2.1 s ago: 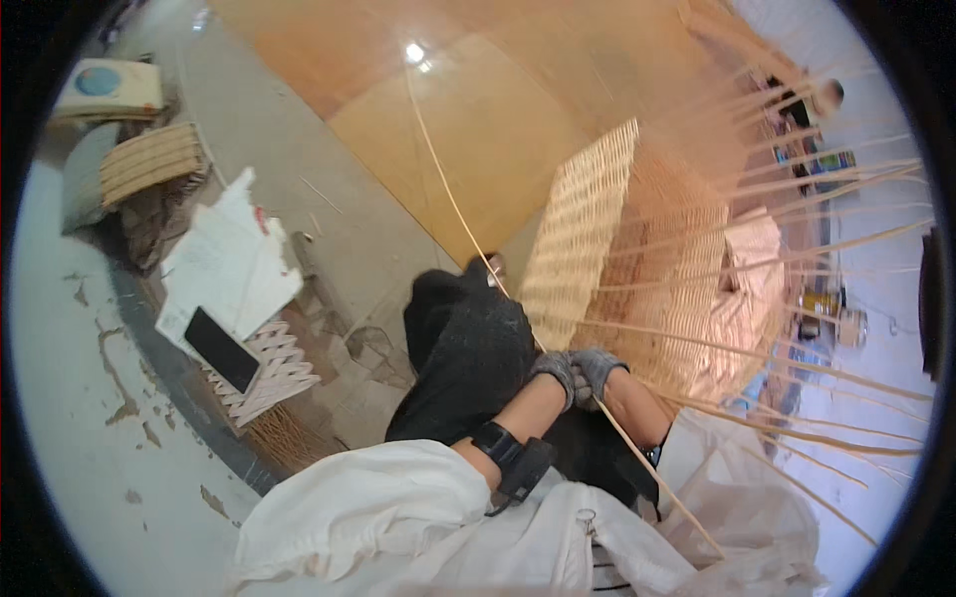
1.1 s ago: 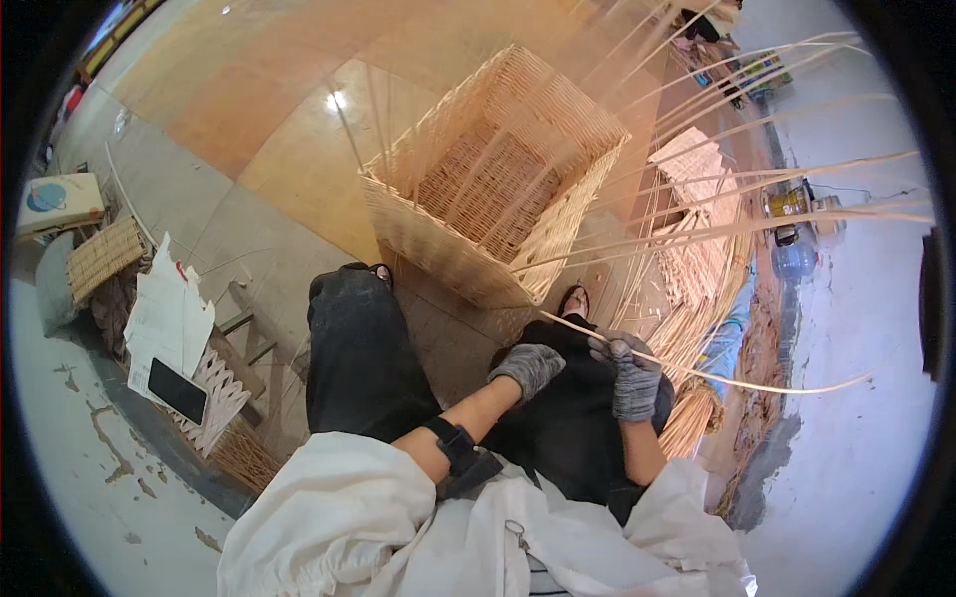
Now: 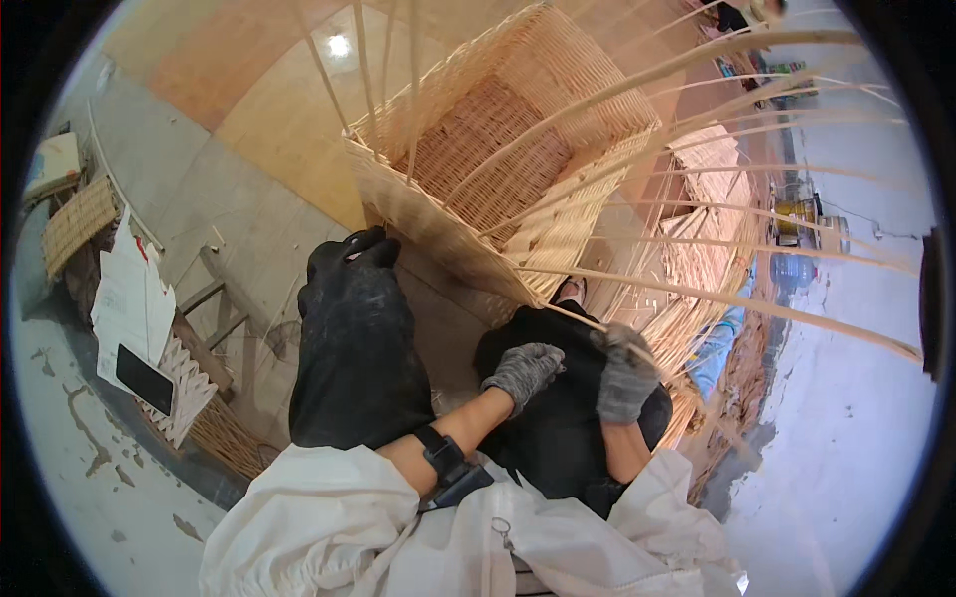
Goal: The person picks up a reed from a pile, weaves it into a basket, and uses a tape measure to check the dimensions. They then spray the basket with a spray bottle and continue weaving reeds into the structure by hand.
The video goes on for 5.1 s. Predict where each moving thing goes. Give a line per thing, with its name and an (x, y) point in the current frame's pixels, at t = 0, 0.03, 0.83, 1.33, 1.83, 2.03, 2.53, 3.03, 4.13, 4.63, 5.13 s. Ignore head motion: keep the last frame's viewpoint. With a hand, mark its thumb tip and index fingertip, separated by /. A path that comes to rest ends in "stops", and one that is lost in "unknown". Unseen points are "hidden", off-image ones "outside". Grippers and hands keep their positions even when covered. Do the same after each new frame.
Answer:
woven wicker basket: (500, 161) (500, 161) (500, 161) (476, 185) (455, 189) (457, 177) (477, 173) (481, 166) (498, 163) (600, 237) (608, 234)
long thin reed: (665, 376) (645, 375) (648, 417) (661, 459) (675, 465) (629, 462) (609, 474) (666, 485) (623, 451) hidden hidden
left hand: (563, 353)/(564, 358) (563, 350)/(565, 357) (540, 305)/(555, 302) (521, 325)/(531, 329) (539, 334)/(548, 329) (533, 339)/(544, 336) (530, 338)/(540, 339) (526, 323)/(540, 322) (469, 294)/(476, 292) (557, 392)/(571, 363) (508, 106)/(499, 96)
right hand: (614, 332)/(611, 327) (605, 334)/(604, 328) (557, 327)/(554, 316) (536, 342)/(526, 353) (528, 344)/(530, 352) (530, 348)/(527, 357) (523, 346)/(518, 358) (516, 333)/(516, 342) (535, 315)/(537, 322) (595, 369)/(599, 365) (571, 364)/(578, 360)

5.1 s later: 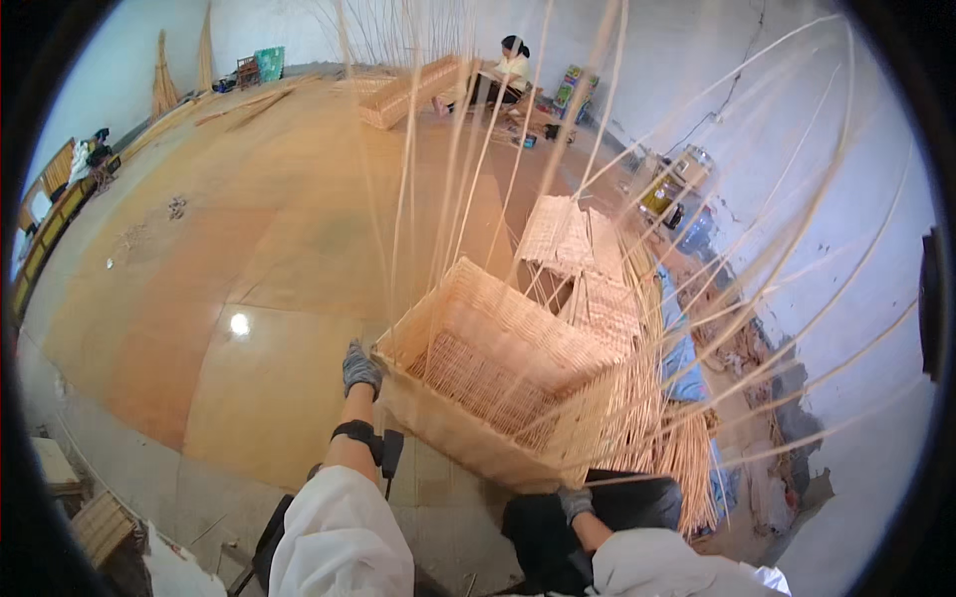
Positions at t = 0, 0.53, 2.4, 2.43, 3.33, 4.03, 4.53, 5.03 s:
woven wicker basket: (500, 381) (446, 443) (445, 455) stops
blue tape measure: hidden hidden (692, 505) (675, 511) (624, 371) (592, 361) stops
left hand: (367, 349)/(358, 344) (312, 425)/(300, 402) (596, 532)/(592, 523) (607, 531)/(603, 525) (277, 428)/(273, 428) (252, 418)/(254, 427) stops
right hand: (558, 482)/(562, 475) (591, 438)/(596, 430) (693, 517)/(690, 502) (669, 527)/(670, 510) (618, 368)/(619, 363) (596, 360)/(599, 355) stops

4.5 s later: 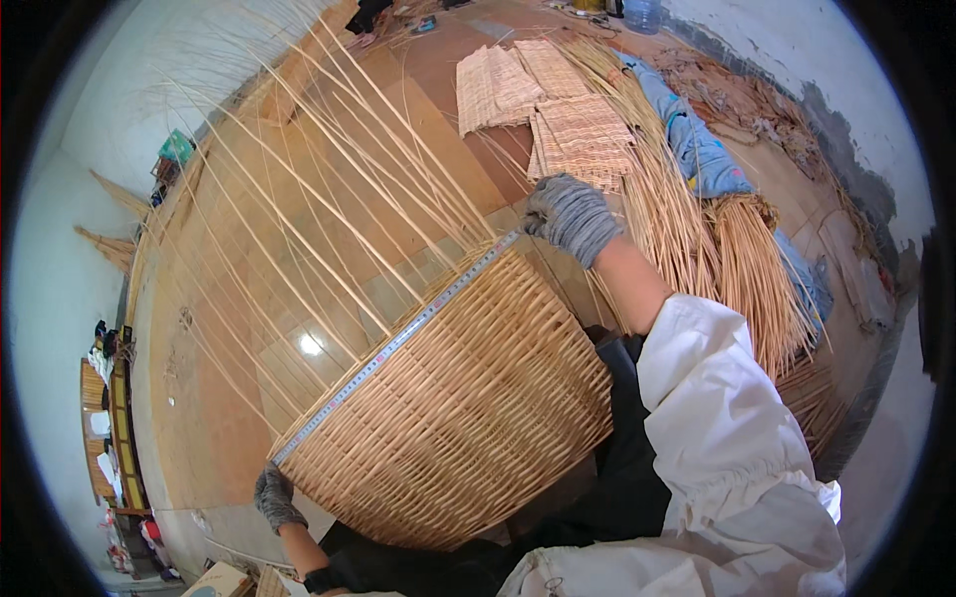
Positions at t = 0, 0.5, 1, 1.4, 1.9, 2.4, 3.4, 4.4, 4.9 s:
woven wicker basket: (448, 396) (448, 396) (448, 396) (448, 396) (448, 396) (442, 409) (461, 369) stops
blue tape measure: (535, 222) (532, 225) (534, 224) (532, 226) (532, 227) (557, 265) (626, 490) (579, 471) (577, 470)
left hand: (267, 461)/(273, 467) (265, 463)/(271, 469) (264, 463)/(271, 470) (266, 464)/(271, 471) (263, 464)/(270, 473) (273, 468)/(286, 463) (381, 478)/(404, 479) (322, 371)/(339, 372) (330, 375)/(347, 375)
right hand: (528, 225)/(535, 212) (525, 225)/(536, 215) (526, 227)/(533, 213) (525, 228)/(534, 213) (526, 228)/(534, 214) (553, 271)/(558, 266) (604, 471)/(611, 480) (559, 448)/(559, 455) (558, 449)/(557, 456)

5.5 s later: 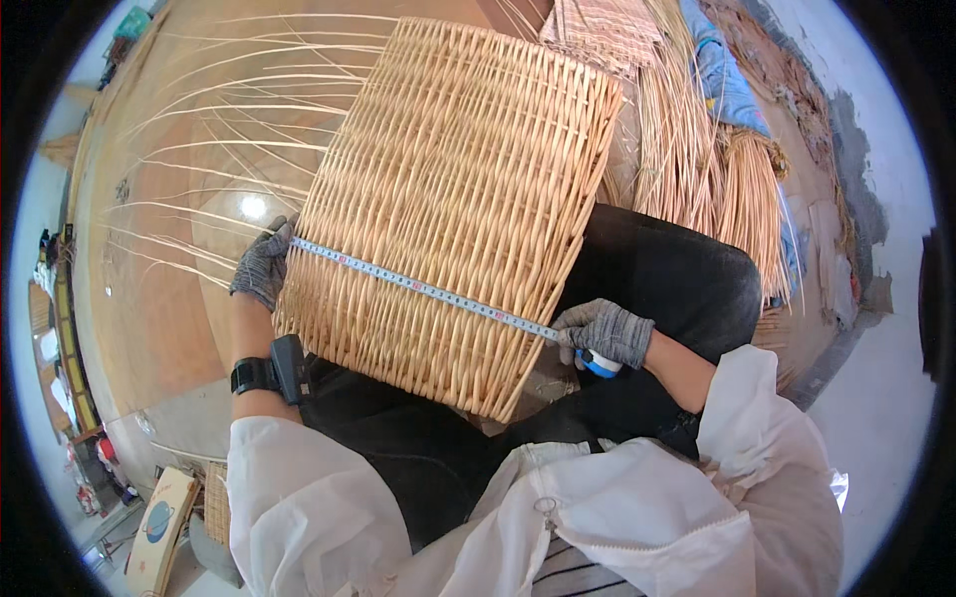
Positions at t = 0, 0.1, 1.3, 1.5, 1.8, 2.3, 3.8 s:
blue tape measure: (599, 363) (597, 364) (594, 365) (595, 364) (599, 365) (622, 313) (612, 325)
left hand: (283, 228)/(286, 217) (283, 229)/(288, 217) (280, 227)/(288, 219) (289, 232)/(294, 224) (292, 227)/(290, 222) (299, 183)/(307, 183) (303, 185)/(305, 180)
right hand: (560, 338)/(554, 343) (558, 338)/(551, 341) (555, 338)/(550, 343) (561, 339)/(559, 346) (561, 336)/(559, 344) (581, 290)/(579, 300) (575, 299)/(567, 305)

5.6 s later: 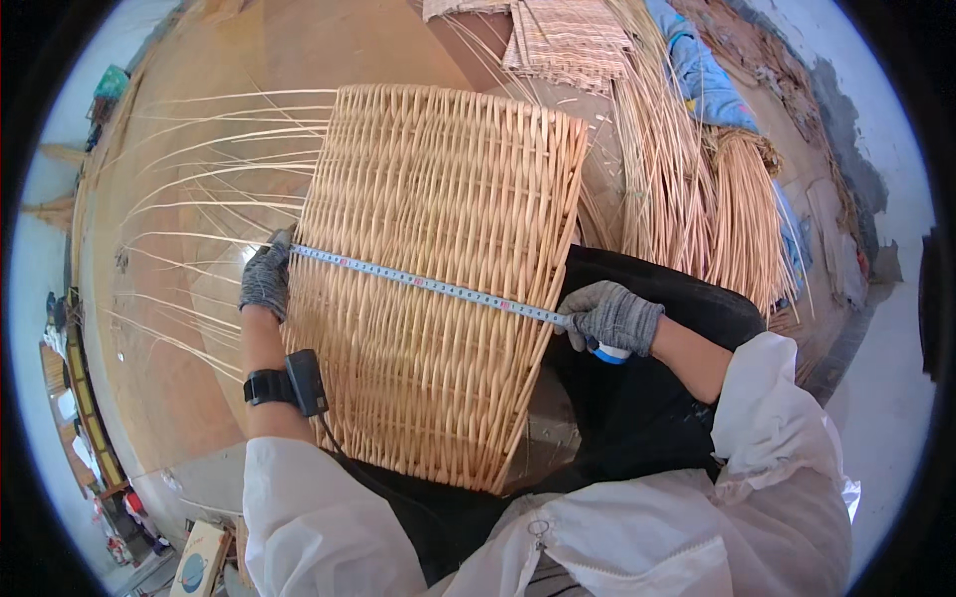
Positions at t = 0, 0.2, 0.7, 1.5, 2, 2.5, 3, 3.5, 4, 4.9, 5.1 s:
woven wicker basket: (433, 284) (433, 284) (433, 284) (433, 284) (433, 284) (433, 284) (423, 269) (418, 285) (423, 284) (397, 438) (414, 399)
blue tape measure: (609, 352) (610, 352) (622, 327) (622, 311) (618, 315) (613, 318) (630, 285) hidden hidden hidden hidden
left hand: (284, 235)/(295, 228) (287, 233)/(297, 228) (277, 225)/(284, 221) (293, 197)/(302, 195) (299, 201)/(309, 189) (302, 209)/(304, 210) (292, 239)/(263, 237) (333, 407)/(340, 399) (280, 395)/(293, 383) (252, 509)/(246, 494) (244, 504)/(231, 489)
right hand: (564, 322)/(559, 330) (568, 323)/(562, 332) (576, 304)/(575, 315) (578, 289)/(577, 300) (575, 287)/(568, 295) (574, 290)/(572, 300) (607, 248)/(595, 253) (728, 301)/(730, 304) (508, 81)/(517, 66) (622, 307)/(630, 282) (614, 327)/(628, 284)

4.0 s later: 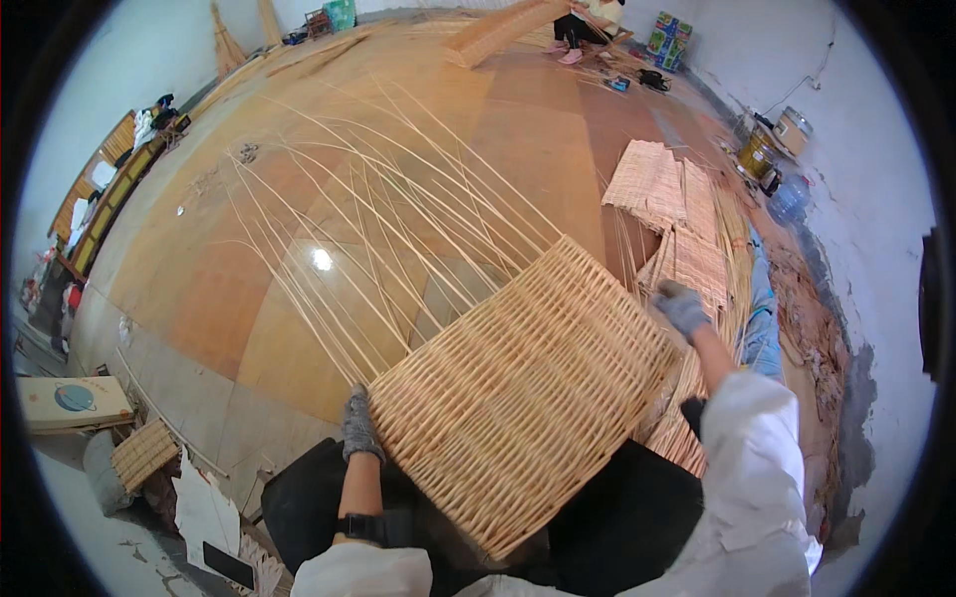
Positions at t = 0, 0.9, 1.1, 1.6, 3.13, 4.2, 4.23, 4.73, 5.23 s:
woven wicker basket: (526, 391) (480, 476) (494, 459) stops
left hand: (360, 383)/(367, 385) (286, 441)/(284, 426) (318, 433)/(308, 413) (547, 563)/(558, 524) (422, 434)/(427, 404) (437, 349)/(441, 346) (439, 346)/(443, 345) (409, 310)/(425, 324) (445, 358)/(442, 343)
right hand: (656, 301)/(663, 293) (652, 467)/(660, 457) (652, 469)/(668, 449) (580, 471)/(575, 466) (667, 326)/(663, 333) (524, 442)/(529, 405) (524, 442)/(529, 405) (523, 440)/(529, 406) (561, 357)/(571, 336)

